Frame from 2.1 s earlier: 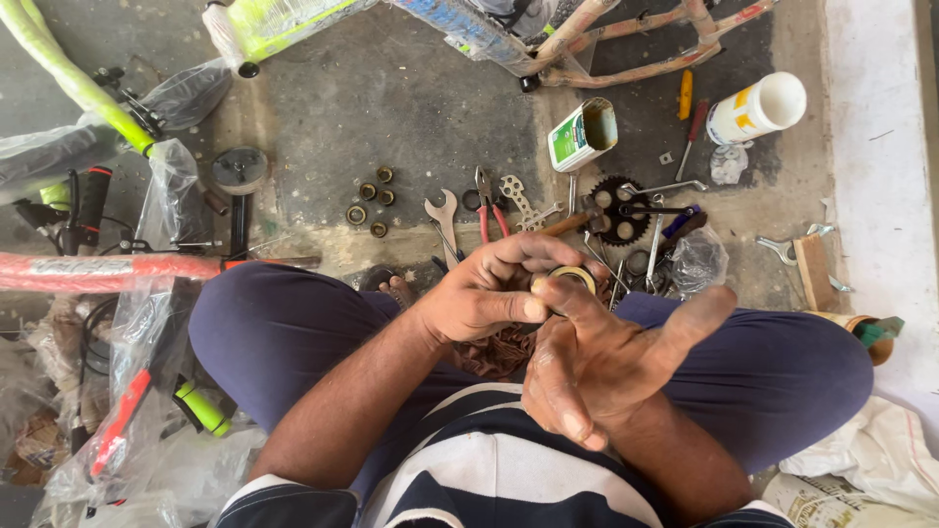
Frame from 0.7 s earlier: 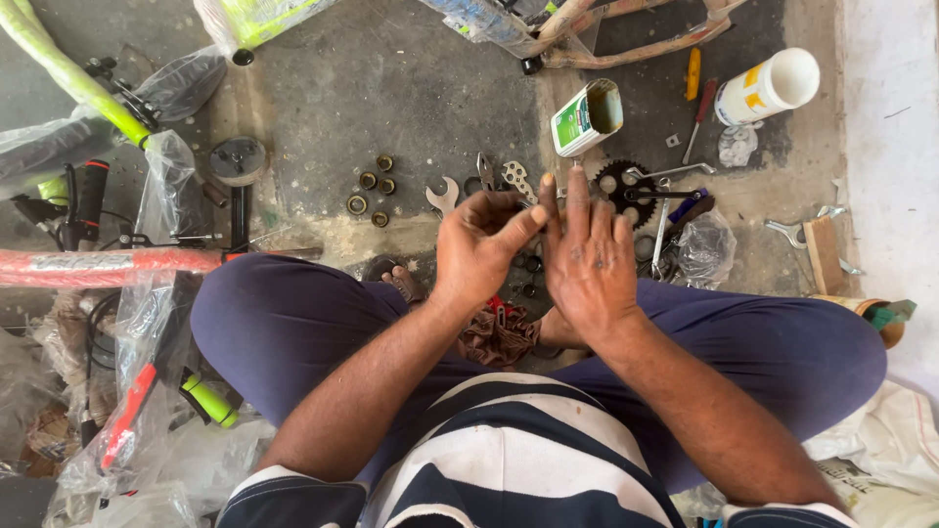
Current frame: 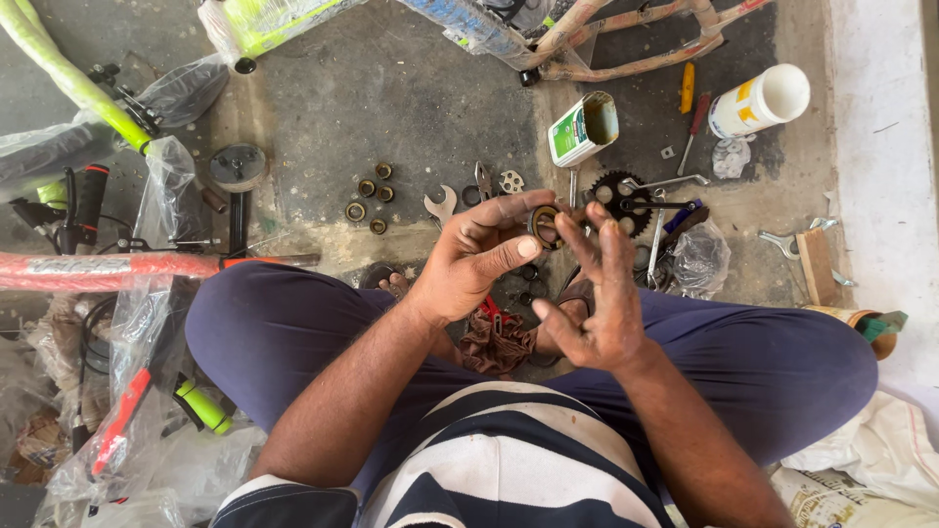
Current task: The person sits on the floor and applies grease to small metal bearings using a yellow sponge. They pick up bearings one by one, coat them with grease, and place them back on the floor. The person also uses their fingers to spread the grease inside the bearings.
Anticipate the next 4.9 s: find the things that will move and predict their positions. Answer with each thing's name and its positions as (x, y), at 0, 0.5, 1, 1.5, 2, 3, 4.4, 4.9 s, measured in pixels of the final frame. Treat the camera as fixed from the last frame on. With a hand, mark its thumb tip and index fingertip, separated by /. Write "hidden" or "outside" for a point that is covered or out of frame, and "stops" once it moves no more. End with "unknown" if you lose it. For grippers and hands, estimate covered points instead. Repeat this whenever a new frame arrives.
brass-coloured bearing ring: (547, 226) (541, 223) (543, 228) (546, 228) (544, 222) (550, 226) (418, 177) (404, 177)
left hand: (532, 245)/(549, 197) (531, 247)/(537, 195) (533, 251)/(540, 198) (536, 252)/(542, 198) (536, 249)/(537, 195) (539, 256)/(542, 200) (423, 193)/(422, 159) (527, 281)/(540, 269)
right hand: (536, 302)/(607, 227) (532, 287)/(602, 249) (523, 300)/(615, 247) (524, 312)/(610, 252) (513, 304)/(573, 258) (546, 308)/(613, 239) (600, 210)/(642, 143) (619, 205)/(672, 148)

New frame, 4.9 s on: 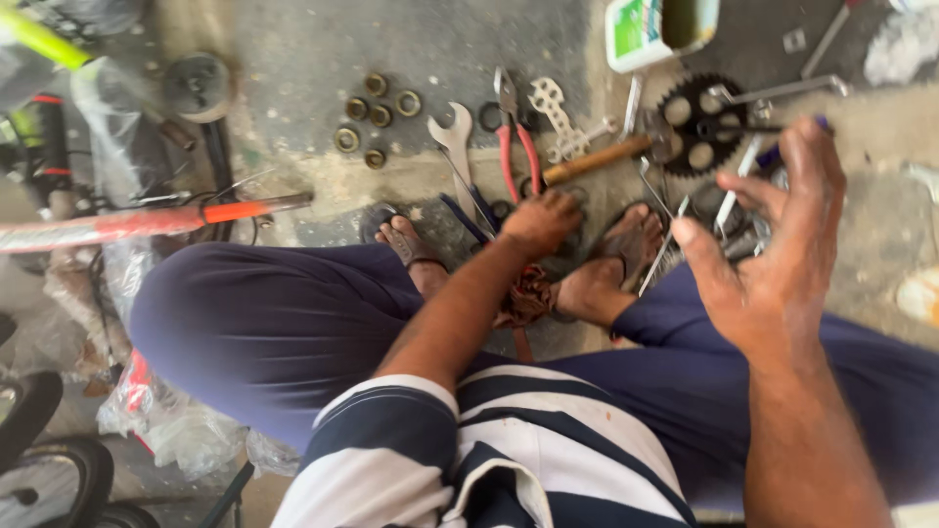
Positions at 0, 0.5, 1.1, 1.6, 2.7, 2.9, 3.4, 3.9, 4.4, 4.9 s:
dark metal bearing ring: hidden hidden (502, 151) hidden (529, 243) (544, 266) (539, 248) (523, 259) (513, 267) (527, 283)
left hand: (562, 231)/(579, 216) (557, 247)/(566, 234) (516, 160)/(513, 142) (504, 181)/(517, 175) (517, 251)/(535, 200) (524, 271)/(535, 226) (521, 263)/(531, 225) (508, 269)/(515, 228) (488, 282)/(501, 237) (498, 293)/(515, 245)
right hand: (682, 221)/(791, 146) (674, 223)/(786, 146) (673, 216)/(787, 136) (784, 199)/(744, 106) (670, 495)/(665, 271) (535, 458)/(613, 317) (522, 436)/(610, 306) outside/(625, 290) outside/(600, 279) (682, 479)/(562, 317)

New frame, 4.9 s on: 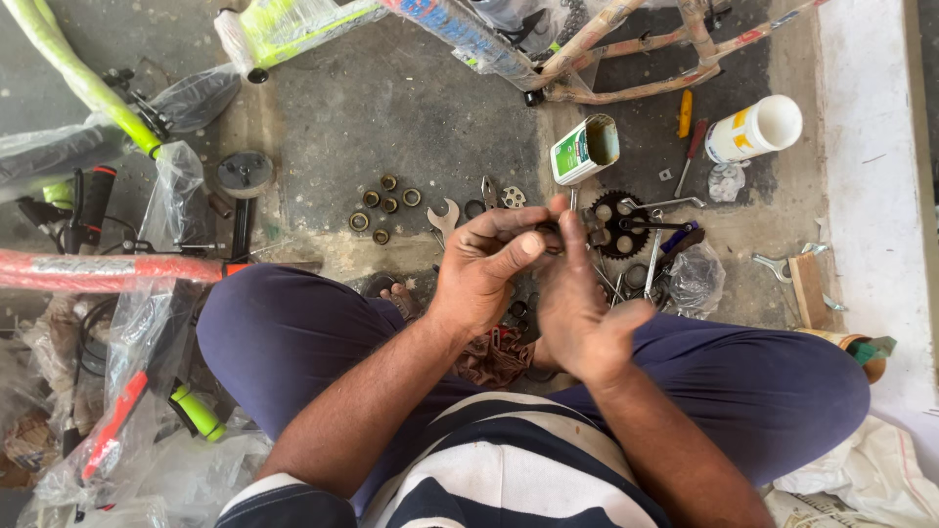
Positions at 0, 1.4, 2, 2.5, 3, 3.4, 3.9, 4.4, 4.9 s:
dark metal bearing ring: (547, 236) (557, 248) (520, 197) (506, 206) (500, 209) (502, 210) (512, 196) (541, 224) (532, 233)
left hand: (530, 239)/(538, 214) (539, 241)/(548, 225) (496, 195)/(509, 181) (498, 200)/(503, 188) (491, 206)/(497, 200) (493, 205)/(499, 198) (506, 201)/(506, 177) (527, 239)/(530, 206) (517, 247)/(525, 212)
right hand: (662, 326)/(577, 235) (536, 284)/(598, 212) (551, 281)/(561, 224) (622, 205)/(613, 155) (600, 199)/(619, 174) (610, 202)/(625, 183) (609, 202)/(603, 162) (529, 299)/(573, 211) (531, 305)/(595, 232)

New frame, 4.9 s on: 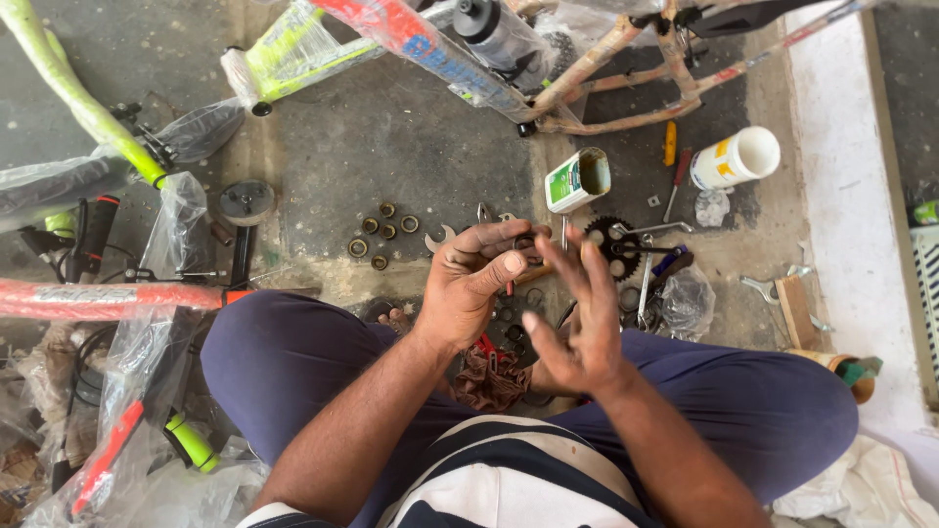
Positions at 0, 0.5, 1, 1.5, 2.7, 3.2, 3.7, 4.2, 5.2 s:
dark metal bearing ring: (530, 248) (544, 273) (541, 262) (544, 261) (548, 261) (547, 256) (548, 256) (553, 267) (545, 260)
left hand: (516, 261)/(523, 229) (531, 283)/(547, 244) (528, 275)/(536, 234) (536, 285)/(533, 242) (545, 280)/(561, 240) (540, 278)/(545, 232) (538, 279)/(541, 236) (541, 286)/(553, 245) (534, 272)/(540, 240)
right hand: (531, 315)/(590, 244) (572, 292)/(619, 207) (548, 319)/(636, 275) (577, 304)/(626, 230) (553, 319)/(626, 257) (551, 349)/(627, 255) (533, 343)/(613, 253) (583, 285)/(616, 209) (567, 333)/(568, 265)

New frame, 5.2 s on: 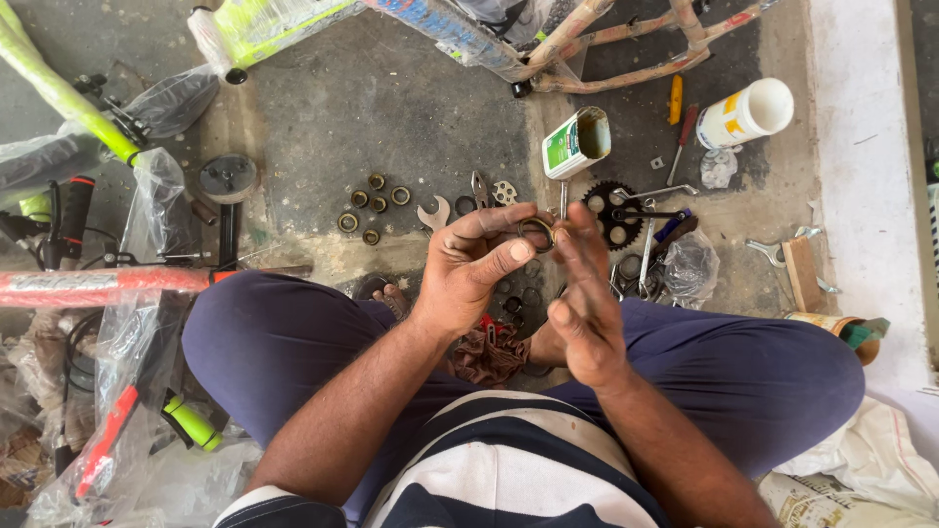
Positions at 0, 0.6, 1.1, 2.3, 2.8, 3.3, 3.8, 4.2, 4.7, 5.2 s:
dark metal bearing ring: (534, 235) (536, 236) (542, 243) (501, 185) (444, 170) (467, 166) (469, 186) (478, 187) (496, 192) (514, 208)
white and green grease container: (575, 144) (575, 144) (575, 144) (578, 153) (541, 187) (520, 252) (517, 282) (525, 280) (539, 269) (552, 282)
left hand: (522, 247)/(528, 212) (524, 251)/(530, 213) (528, 258)/(537, 215) (506, 199)/(500, 171) (440, 169)/(444, 166) (443, 163)/(490, 156) (445, 184)/(490, 174) (451, 183)/(499, 170) (482, 190)/(514, 180) (515, 211)/(530, 196)
right hand: (559, 311)/(558, 238) (565, 301)/(568, 250) (562, 322)/(601, 218) (568, 172)/(633, 123) (548, 197)/(580, 138) (558, 296)/(676, 255) (547, 329)/(675, 334) (548, 356)/(661, 306) (578, 349)/(590, 312) (572, 353)/(564, 309)

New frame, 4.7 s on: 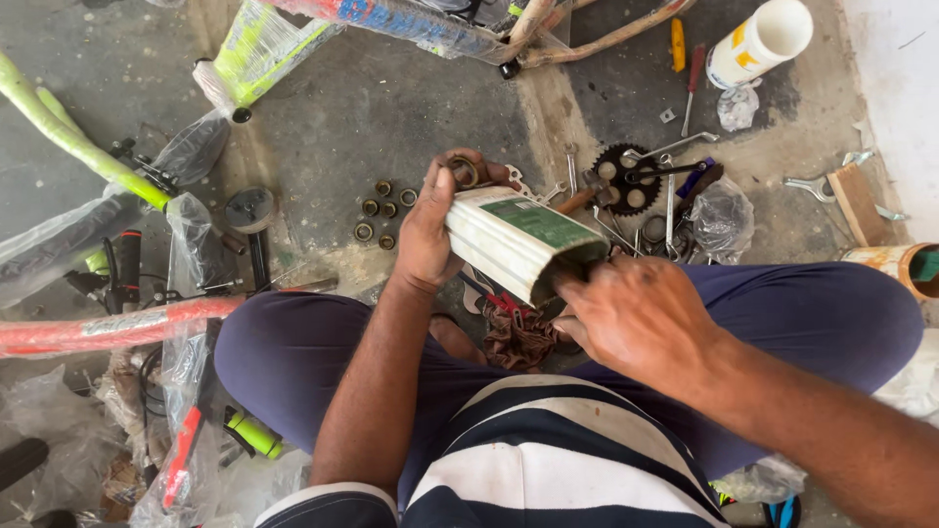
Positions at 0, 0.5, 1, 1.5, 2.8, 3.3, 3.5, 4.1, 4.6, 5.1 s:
dark metal bearing ring: (461, 172) (485, 186) (505, 189) (458, 173) hidden hidden hidden hidden hidden hidden
white and green grease container: (524, 243) (540, 255) (553, 264) (521, 243) (500, 182) (505, 187) (502, 189) (507, 192) (516, 203) (532, 189)
left hand: (443, 172)/(479, 158) (483, 188)/(501, 172) (513, 200)/(523, 176) (460, 176)/(474, 162) (418, 157)/(436, 151) (425, 177)/(430, 177) (424, 181)/(432, 182) (427, 189)/(441, 188) (428, 189)/(439, 192) (441, 167)/(473, 167)
right hand: (569, 318)/(579, 280) (566, 323)/(555, 281) (563, 336)/(548, 292) (561, 346)/(579, 304) (604, 144)/(590, 49) (548, 166)/(552, 71) (564, 176)/(553, 79) (584, 162)/(563, 83) (590, 189)/(580, 119) (533, 245)/(641, 116)

